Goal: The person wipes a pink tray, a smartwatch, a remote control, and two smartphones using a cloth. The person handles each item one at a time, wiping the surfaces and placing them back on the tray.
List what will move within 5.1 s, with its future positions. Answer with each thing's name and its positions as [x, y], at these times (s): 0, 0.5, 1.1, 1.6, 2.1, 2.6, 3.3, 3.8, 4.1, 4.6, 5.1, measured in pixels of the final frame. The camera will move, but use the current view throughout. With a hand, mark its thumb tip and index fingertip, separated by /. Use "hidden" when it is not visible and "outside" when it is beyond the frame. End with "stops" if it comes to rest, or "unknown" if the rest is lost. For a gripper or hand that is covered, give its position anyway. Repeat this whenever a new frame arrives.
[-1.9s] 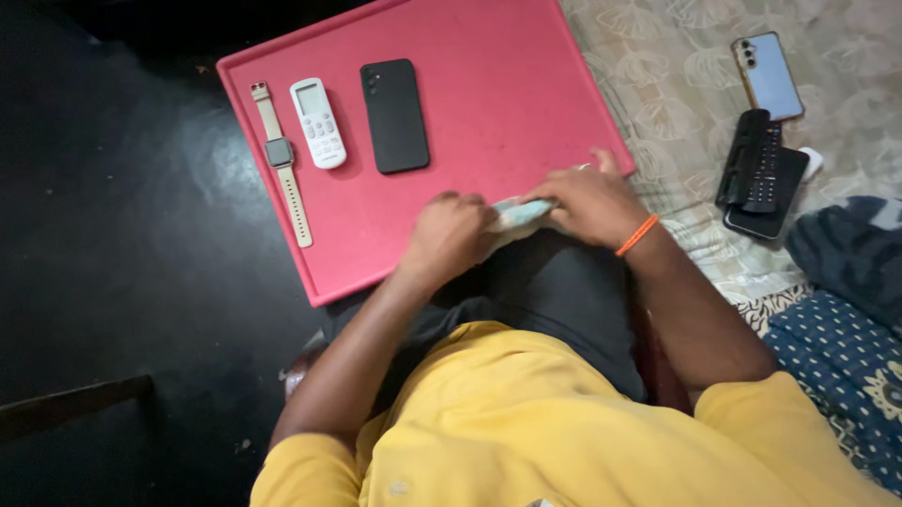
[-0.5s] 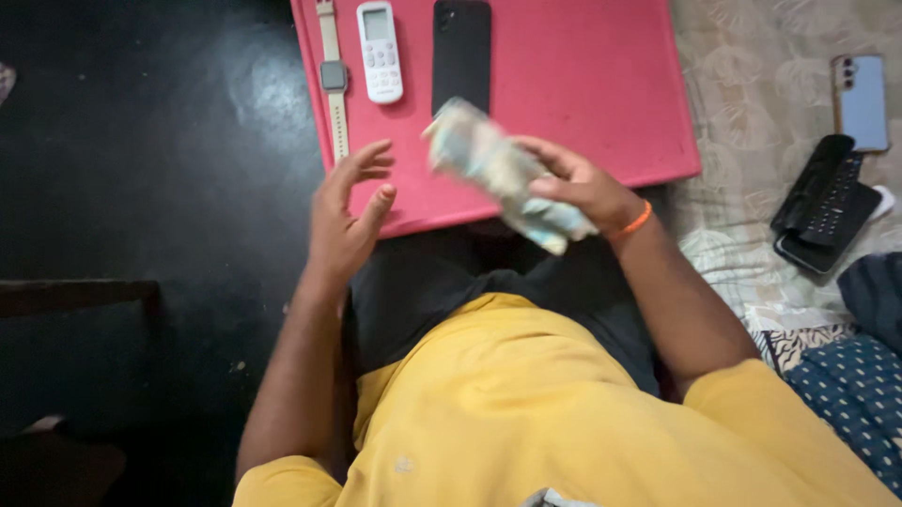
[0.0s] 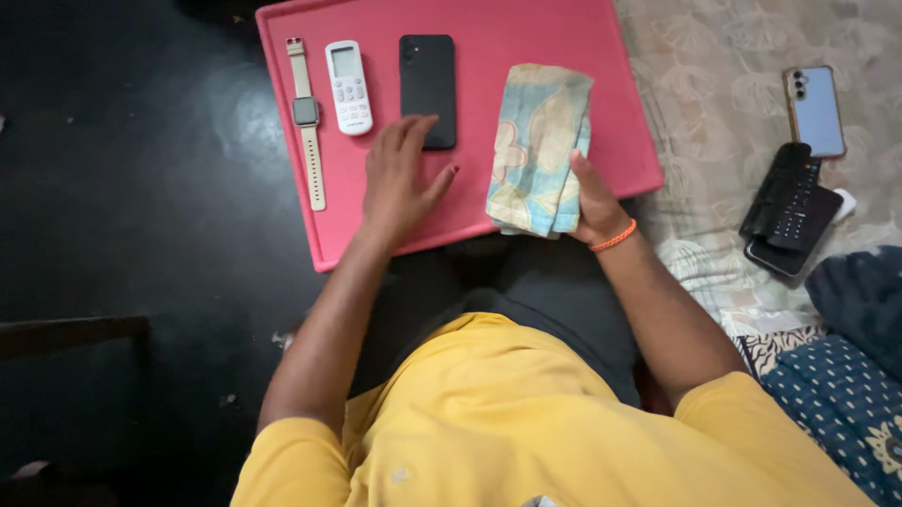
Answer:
patterned blue and beige cloth: [540, 149] [533, 158] [588, 119] [560, 12] [591, 25] [610, 163] [520, 59] [508, 96] [506, 144] [505, 171] [500, 184]
left hand: [451, 170]/[429, 116] [441, 154]/[434, 113] [480, 208]/[464, 142] [484, 212]/[470, 146] [485, 214]/[469, 150] [480, 212]/[469, 154] [497, 250]/[511, 184] [500, 250]/[511, 178] [503, 246]/[507, 168] [468, 204]/[436, 135] [469, 205]/[449, 134]
right hand: [578, 153]/[525, 136] [544, 159]/[527, 142] [610, 157]/[590, 106] [592, 44]/outside [602, 54]/outside [648, 212]/[609, 157] [533, 100]/[503, 43] [523, 134]/[484, 84] [523, 184]/[486, 149] [519, 207]/[470, 167] [498, 221]/[456, 189]

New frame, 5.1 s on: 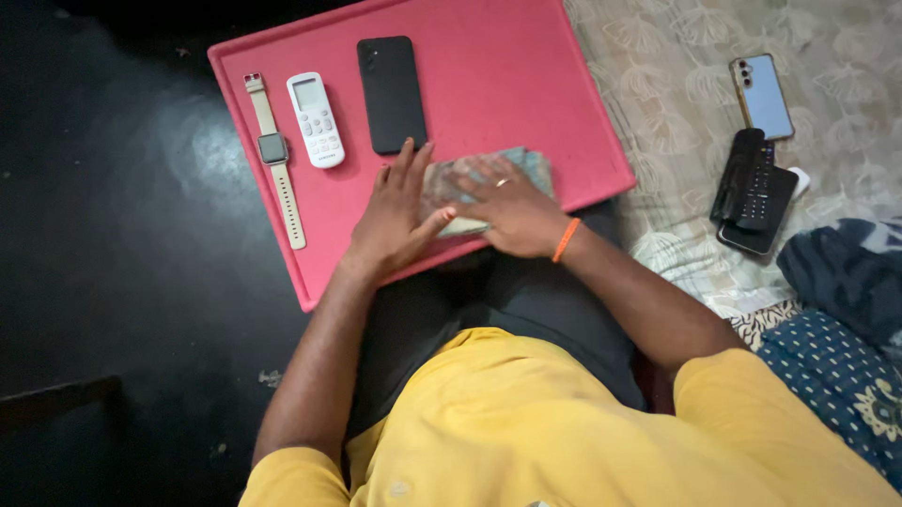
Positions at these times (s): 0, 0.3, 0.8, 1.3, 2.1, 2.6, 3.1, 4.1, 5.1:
patterned blue and beige cloth: [482, 189] [471, 184] [417, 205] [426, 197] [359, 225] [428, 213] [473, 207] [498, 152] [502, 154]
smartwatch with beige strap: [272, 148] [272, 148] [272, 148] [272, 148] [272, 148] [272, 148] [272, 148] [269, 146] [318, 176]
left hand: [455, 212]/[428, 144] [453, 230]/[432, 171] [474, 229]/[459, 174] [473, 225]/[440, 158] [384, 259]/[335, 197] [452, 251]/[406, 179] [479, 255]/[458, 176] [298, 174]/[279, 162] [326, 198]/[322, 160]
right hand: [484, 225]/[440, 198] [442, 241]/[411, 219] [425, 245]/[405, 218] [442, 241]/[424, 187] [376, 266]/[347, 204] [447, 240]/[416, 186] [493, 237]/[467, 188] [509, 172]/[498, 147] [529, 152]/[492, 144]

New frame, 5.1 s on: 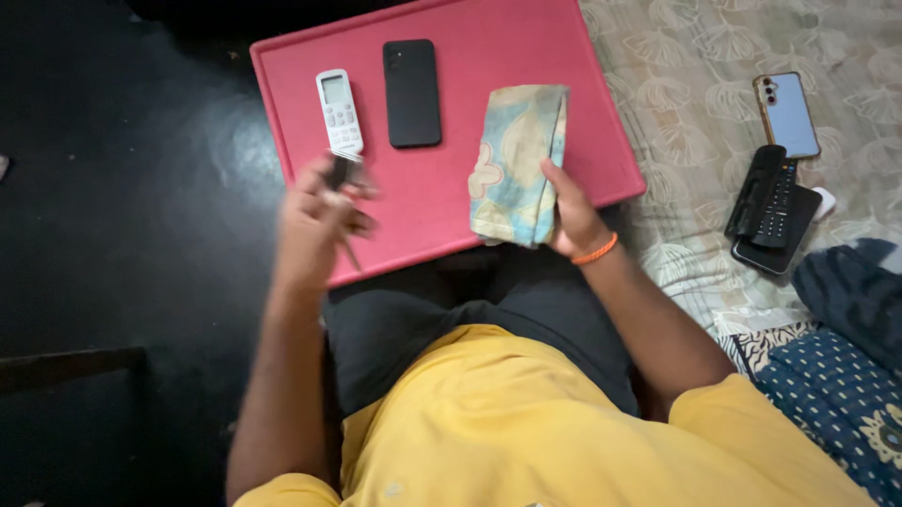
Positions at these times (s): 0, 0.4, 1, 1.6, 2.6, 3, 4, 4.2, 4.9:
patterned blue and beige cloth: [519, 163] [434, 182] [442, 185] [443, 189] [479, 177] [449, 205] [447, 231] [459, 216] [444, 216]
smartwatch with beige strap: [341, 173] hidden hidden hidden [433, 190] [406, 182] [357, 170] [354, 172] [408, 190]
left hand: [347, 195]/[346, 159] [450, 233]/[459, 201] [453, 228]/[453, 213] [449, 229]/[453, 221] [422, 201]/[435, 175] [408, 198]/[412, 166] [353, 170]/[352, 166] [346, 171]/[357, 150] [420, 196]/[405, 180]
right hand: [545, 163]/[510, 153] [477, 210]/[452, 182] [463, 190]/[453, 169] [462, 205]/[452, 174] [511, 184]/[483, 161] [479, 216]/[456, 188] [451, 242]/[437, 221] [474, 222]/[457, 199] [440, 239]/[432, 201]

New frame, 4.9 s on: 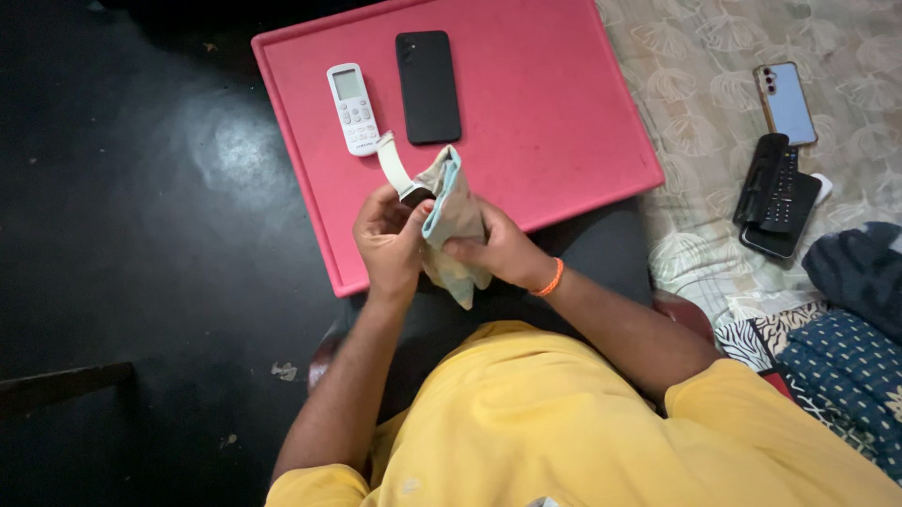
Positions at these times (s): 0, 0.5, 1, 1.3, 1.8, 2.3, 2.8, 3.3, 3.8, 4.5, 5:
patterned blue and beige cloth: [454, 223] [458, 241] [462, 271] [517, 205] [466, 214] [464, 236] [464, 257] [524, 173] [517, 167] [490, 212] [497, 205]
smartwatch with beige strap: [417, 197] [409, 193] [339, 178] [380, 184] [433, 204] [425, 200] [366, 181] [435, 201] [472, 218] [421, 206] [417, 206]
left hand: [430, 203]/[413, 186] [417, 196]/[403, 189] [340, 179]/[328, 169] [383, 186]/[370, 177] [443, 215]/[432, 194] [435, 206]/[421, 191] [365, 185]/[354, 170] [443, 207]/[442, 173] [477, 231]/[475, 183] [426, 202]/[417, 158] [420, 200]/[414, 159]
right hand: [451, 247]/[440, 207] [450, 252]/[436, 231] [462, 288]/[444, 265] [546, 209]/[513, 193] [455, 246]/[450, 207] [451, 251]/[443, 230] [456, 278]/[444, 248] [564, 170]/[522, 152] [536, 171]/[534, 130] [511, 207]/[500, 161] [535, 169]/[481, 165]

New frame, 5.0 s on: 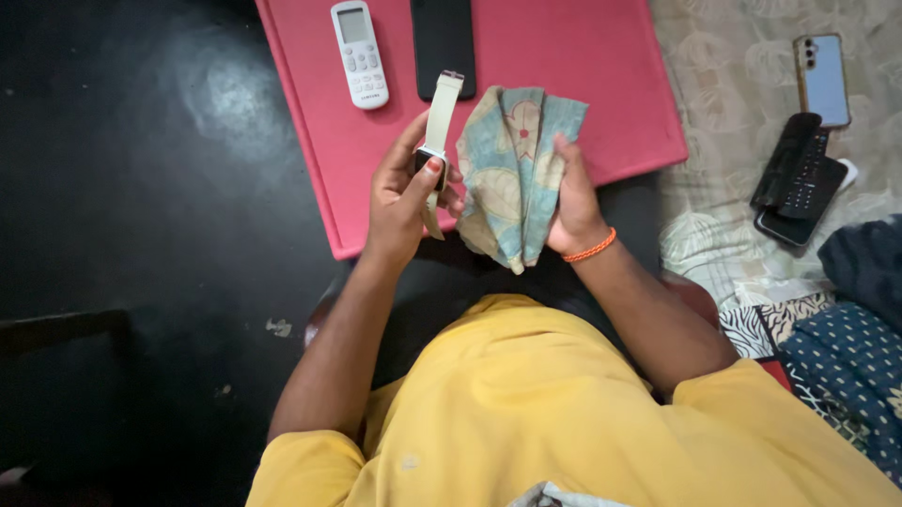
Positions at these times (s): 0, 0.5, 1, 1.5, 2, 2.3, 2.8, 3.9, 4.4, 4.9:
patterned blue and beige cloth: [516, 172] [512, 172] [495, 173] [490, 203] [491, 190] [497, 194] [484, 206] [485, 197] [495, 199] [485, 214]
smartwatch with beige strap: [430, 166] [415, 157] [409, 158] [439, 165] [454, 184] [462, 177] [447, 183] [458, 193] [473, 199] [461, 169]
left hand: [435, 160]/[430, 114] [423, 152]/[421, 123] [456, 178]/[403, 113] [468, 193]/[434, 117] [472, 175]/[472, 130] [465, 184]/[472, 147] [467, 172]/[452, 146] [478, 197]/[454, 163] [493, 201]/[478, 170] [465, 172]/[464, 158]
right hand: [561, 134]/[503, 126] [533, 144]/[506, 128] [508, 151]/[485, 139] [500, 174]/[477, 158] [558, 136]/[479, 140] [537, 140]/[482, 139] [518, 158]/[472, 155] [490, 180]/[479, 160] [511, 159]/[498, 148] [491, 177]/[475, 158]

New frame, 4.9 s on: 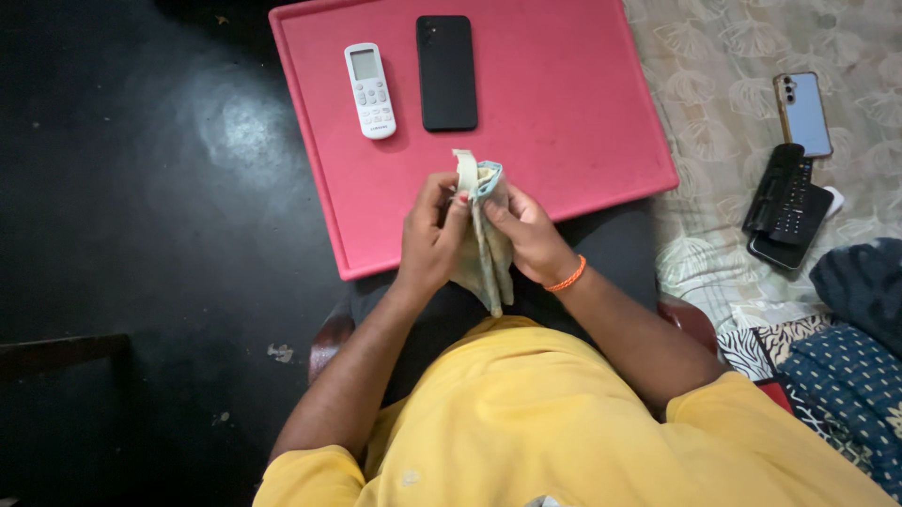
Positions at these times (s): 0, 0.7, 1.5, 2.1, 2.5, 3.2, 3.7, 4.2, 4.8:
patterned blue and beige cloth: [485, 237] [481, 226] [486, 278] [485, 277] [506, 260] [427, 220] [436, 220] [453, 246] [408, 215]
smartwatch with beige strap: [462, 194] [471, 191] [453, 218] [424, 209] [362, 196] [393, 204] [407, 210] [400, 213] [382, 210]
left hand: [466, 197]/[465, 184] [474, 237]/[463, 175] [449, 192]/[476, 192] [393, 171]/[424, 166] [308, 161]/[361, 137] [354, 182]/[404, 136] [360, 189]/[424, 146] [330, 189]/[395, 136] [338, 192]/[384, 139]
right hand: [490, 202]/[475, 185] [465, 228]/[463, 194] [470, 235]/[453, 240] [454, 259]/[442, 254] [487, 225]/[474, 218] [421, 236]/[418, 199] [432, 225]/[425, 199] [441, 244]/[431, 214] [427, 245]/[402, 206]

